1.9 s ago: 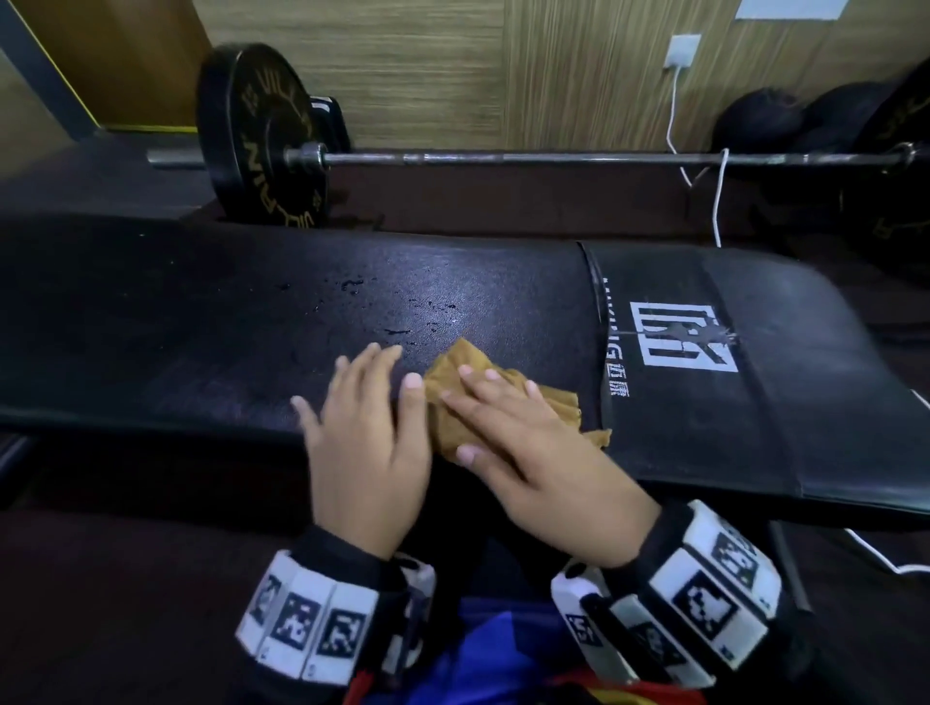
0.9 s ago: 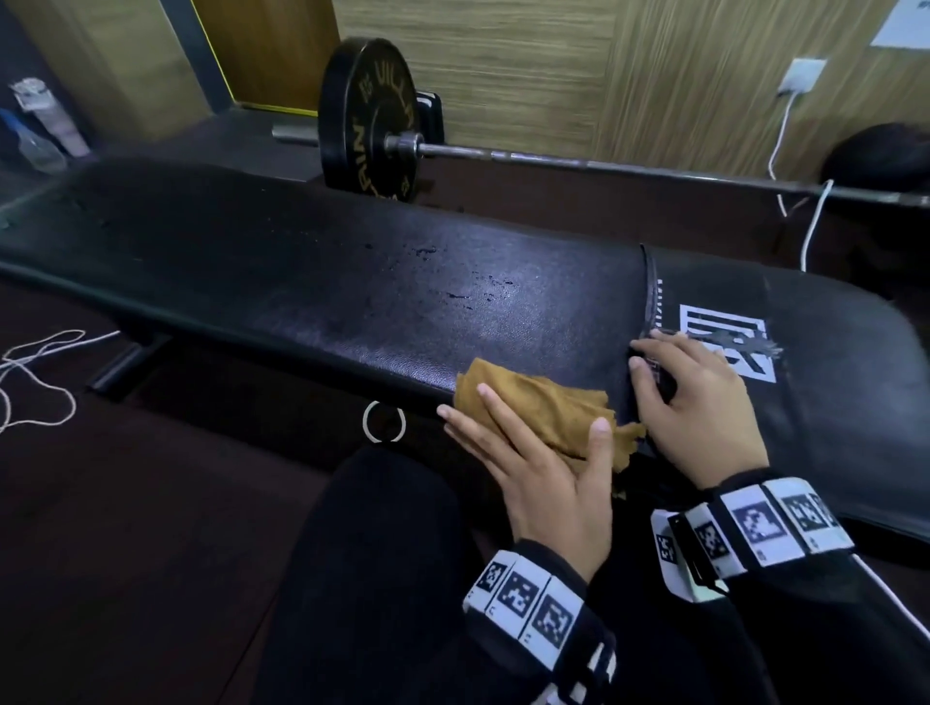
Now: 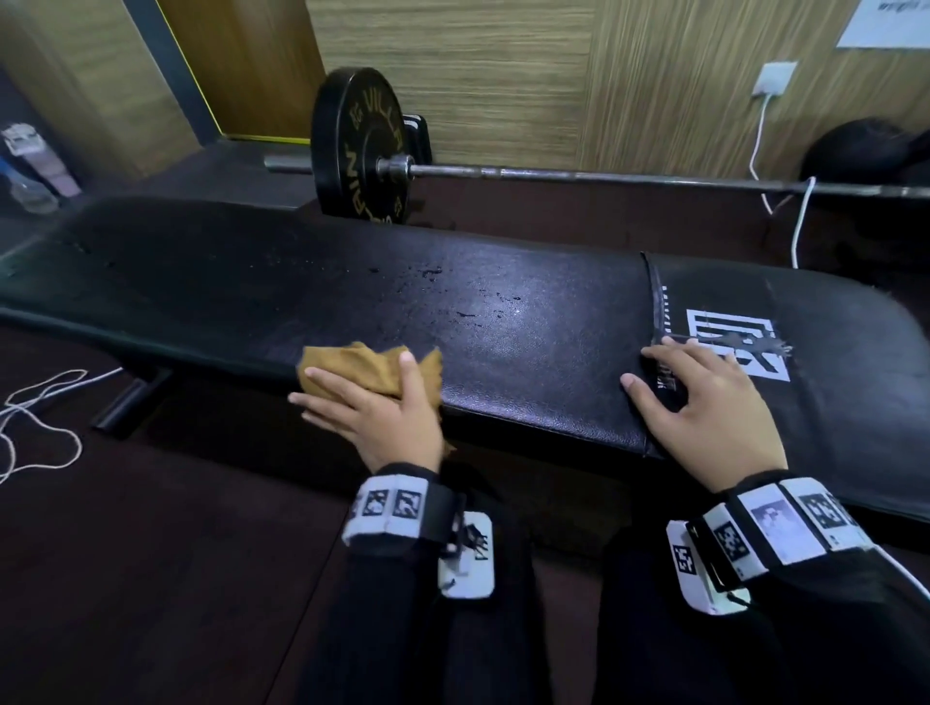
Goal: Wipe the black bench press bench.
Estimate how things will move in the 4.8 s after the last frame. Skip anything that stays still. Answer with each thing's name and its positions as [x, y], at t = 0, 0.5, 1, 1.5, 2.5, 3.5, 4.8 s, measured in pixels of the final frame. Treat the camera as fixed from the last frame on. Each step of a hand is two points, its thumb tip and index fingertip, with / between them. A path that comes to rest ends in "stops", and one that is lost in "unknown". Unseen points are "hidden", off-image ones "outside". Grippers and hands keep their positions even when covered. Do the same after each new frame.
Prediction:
mustard-yellow cleaning cloth: [371, 378] [392, 316] [346, 363] [470, 352] [478, 359] [505, 305] [477, 301]
left hand: [411, 354]/[313, 371] [421, 308]/[376, 285] [368, 366]/[359, 332] [492, 355]/[481, 317] [461, 318]/[455, 284] [336, 284]/[313, 260] [339, 286]/[315, 280]
right hand: [628, 382]/[644, 355] [630, 379]/[646, 354] [631, 379]/[645, 355] [631, 379]/[644, 357] [631, 380]/[644, 357] [494, 360]/[484, 283] [482, 319]/[453, 317]

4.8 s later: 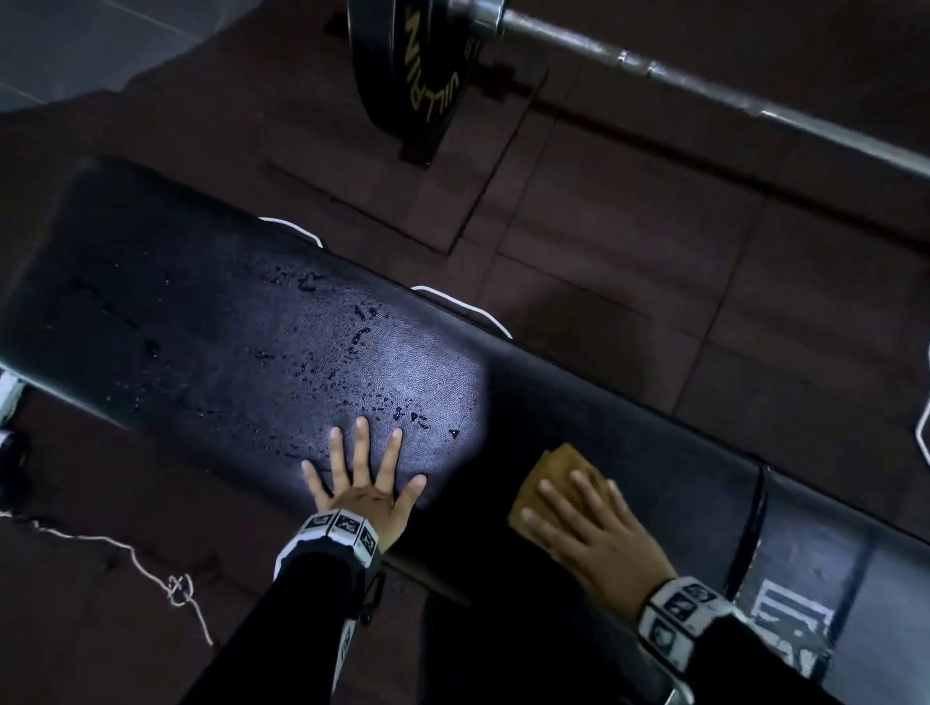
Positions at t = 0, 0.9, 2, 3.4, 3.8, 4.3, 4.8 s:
mustard-yellow cleaning cloth: [561, 497] [506, 439] [464, 339] [419, 318] [407, 393] [379, 306] [409, 424]
left hand: [420, 470]/[389, 426] [421, 473]/[394, 426] [362, 483]/[285, 394] [360, 485]/[284, 394] [362, 486]/[284, 394] [360, 484]/[287, 395] [373, 482]/[288, 397]
right hand: [562, 555]/[533, 511] [495, 490]/[477, 455] [454, 324]/[448, 284] [423, 324]/[400, 282] [429, 439]/[382, 408] [382, 326]/[357, 284] [418, 460]/[397, 409]

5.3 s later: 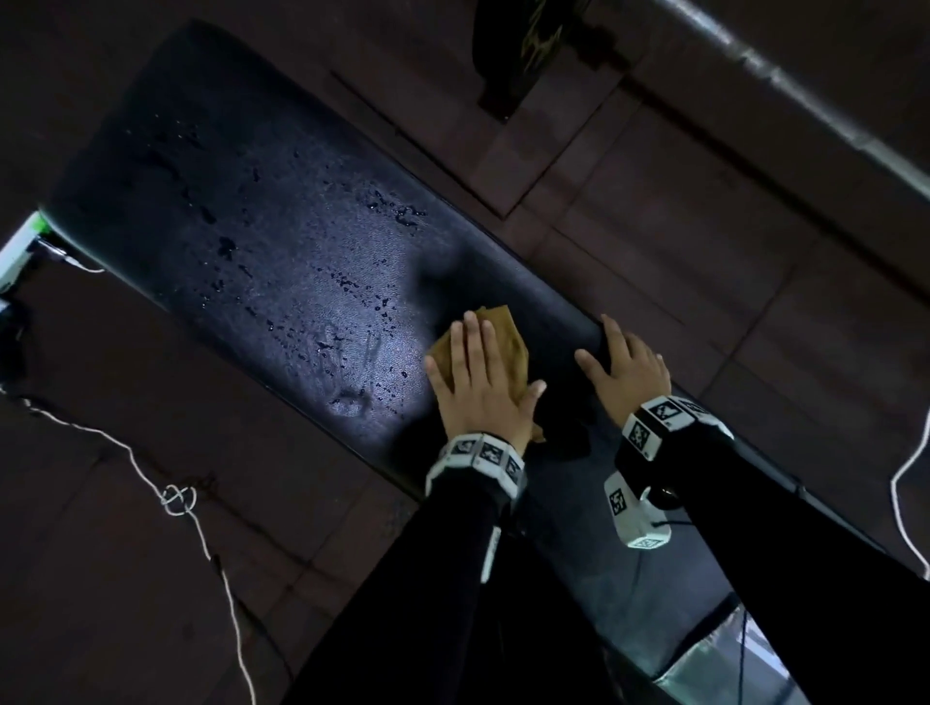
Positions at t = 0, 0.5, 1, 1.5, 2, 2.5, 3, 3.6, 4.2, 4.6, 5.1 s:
mustard-yellow cleaning cloth: [487, 363] [366, 410] [420, 334] [448, 396] [356, 421] [379, 463] [279, 381] [203, 299] [321, 352] [211, 255] [353, 347]
left hand: [542, 380]/[479, 324] [418, 413]/[358, 394] [449, 343]/[413, 298] [490, 413]/[450, 370] [385, 415]/[320, 417] [398, 442]/[342, 454] [281, 360]/[235, 379] [227, 286]/[160, 285] [345, 369]/[327, 324] [255, 249]/[205, 223] [391, 359]/[359, 319]
right hand: [582, 350]/[610, 313] [582, 349]/[610, 313] [580, 350]/[608, 313] [582, 349]/[608, 312] [547, 343]/[582, 300] [489, 284]/[536, 250] [492, 286]/[539, 256] [494, 288]/[539, 258] stops

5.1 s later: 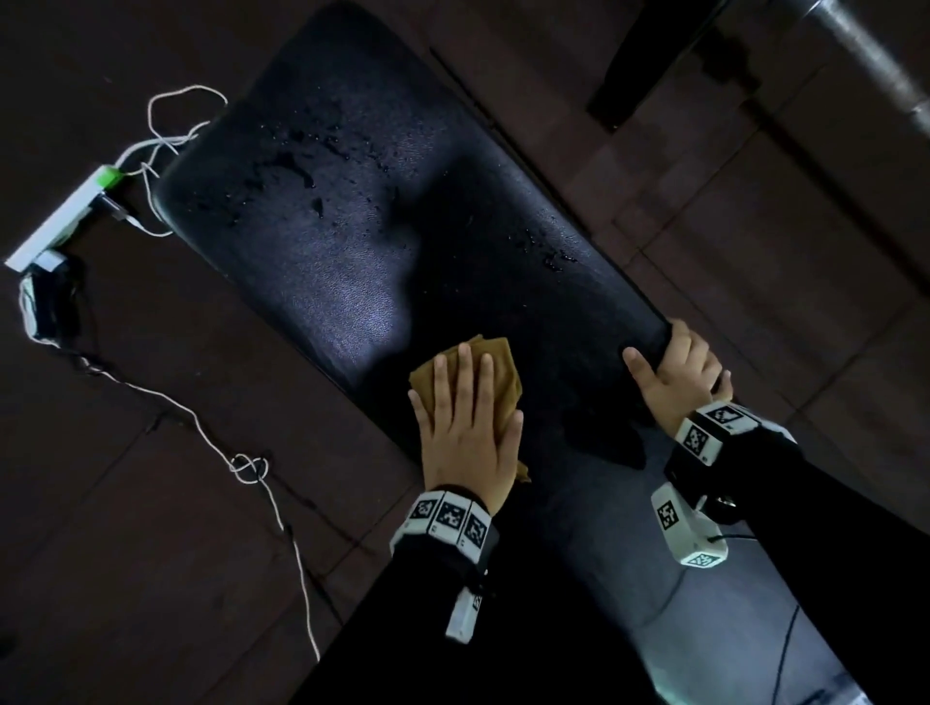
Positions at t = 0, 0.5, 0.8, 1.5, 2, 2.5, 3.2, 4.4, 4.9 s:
mustard-yellow cleaning cloth: [471, 392] [455, 395] [455, 395] [457, 211] [505, 314] [538, 234] [562, 271] [479, 171] [445, 129]
left hand: [515, 415]/[480, 363] [361, 288]/[306, 249] [365, 285]/[310, 247] [364, 282]/[315, 248] [351, 272]/[307, 240] [356, 269]/[309, 240] [347, 266]/[306, 242] [289, 212]/[223, 151] [293, 215]/[222, 151]
right hand: [625, 347]/[672, 322] [625, 348]/[671, 322] [503, 375]/[527, 327] [444, 246]/[431, 182] [478, 365]/[479, 322] [522, 250]/[536, 187] [566, 241]/[594, 222] [463, 163]/[488, 108] [431, 109]/[448, 55]

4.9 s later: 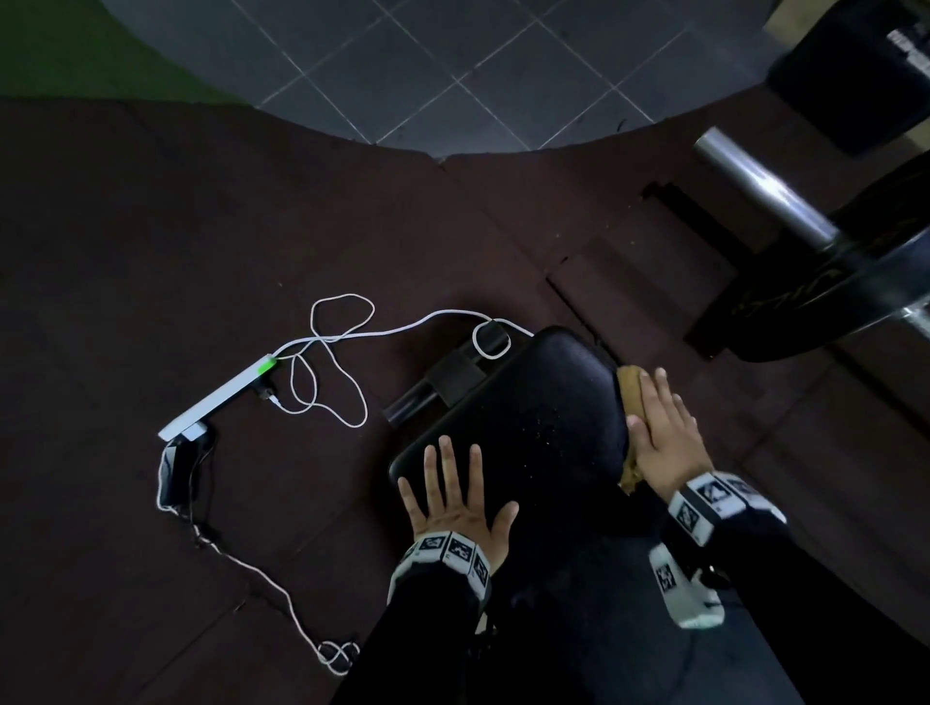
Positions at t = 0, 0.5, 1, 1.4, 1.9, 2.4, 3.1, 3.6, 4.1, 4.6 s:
mustard-yellow cleaning cloth: [634, 422] [574, 452] [591, 388] [584, 463] [597, 388] [605, 468] [642, 538] [633, 496] [490, 453] [600, 490]
left hand: [511, 497]/[465, 445] [512, 497]/[466, 444] [512, 496]/[465, 443] [512, 496]/[464, 444] [512, 496]/[466, 444] [511, 496]/[465, 444] [670, 569]/[610, 500] [638, 508]/[603, 448] [509, 454]/[441, 422] [644, 507]/[586, 454]
right hand: [632, 416]/[644, 373] [573, 505]/[555, 451] [592, 393]/[595, 346] [577, 504]/[566, 463] [597, 391]/[605, 345] [591, 516]/[585, 465] [681, 512]/[729, 480] stops

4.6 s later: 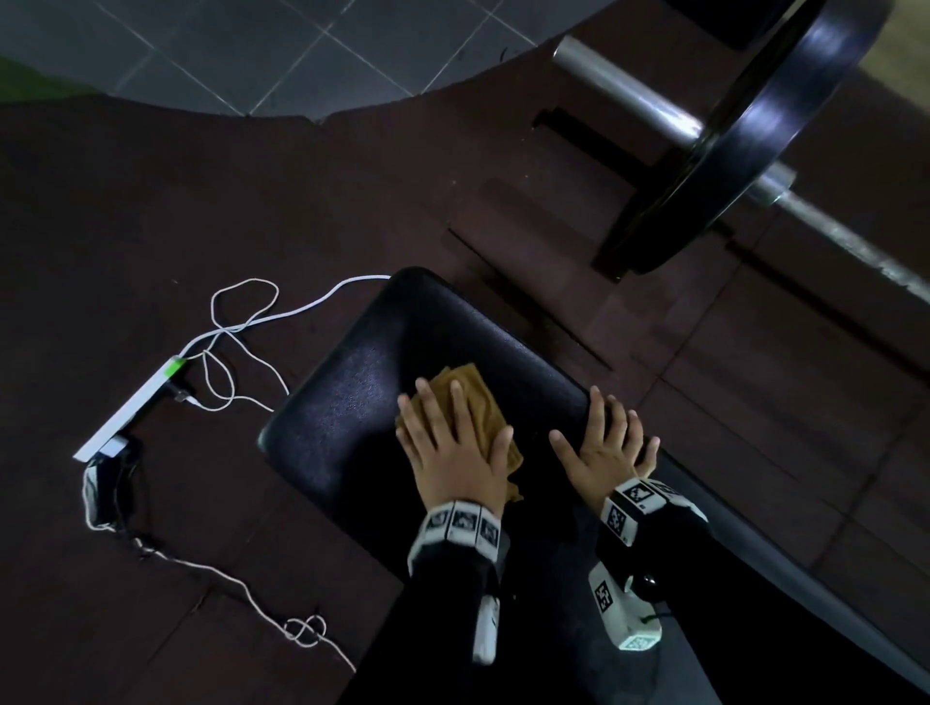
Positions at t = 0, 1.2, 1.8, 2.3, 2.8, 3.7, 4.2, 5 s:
mustard-yellow cleaning cloth: [468, 422] [377, 376] [299, 444] [380, 544] [474, 619] [389, 532] [407, 553] [364, 357]
left hand: [510, 429]/[453, 390] [399, 373]/[365, 337] [291, 430]/[242, 429] [372, 531]/[323, 527] [462, 606]/[415, 604] [360, 522]/[333, 524] [392, 535]/[347, 543] [363, 329]/[339, 328]

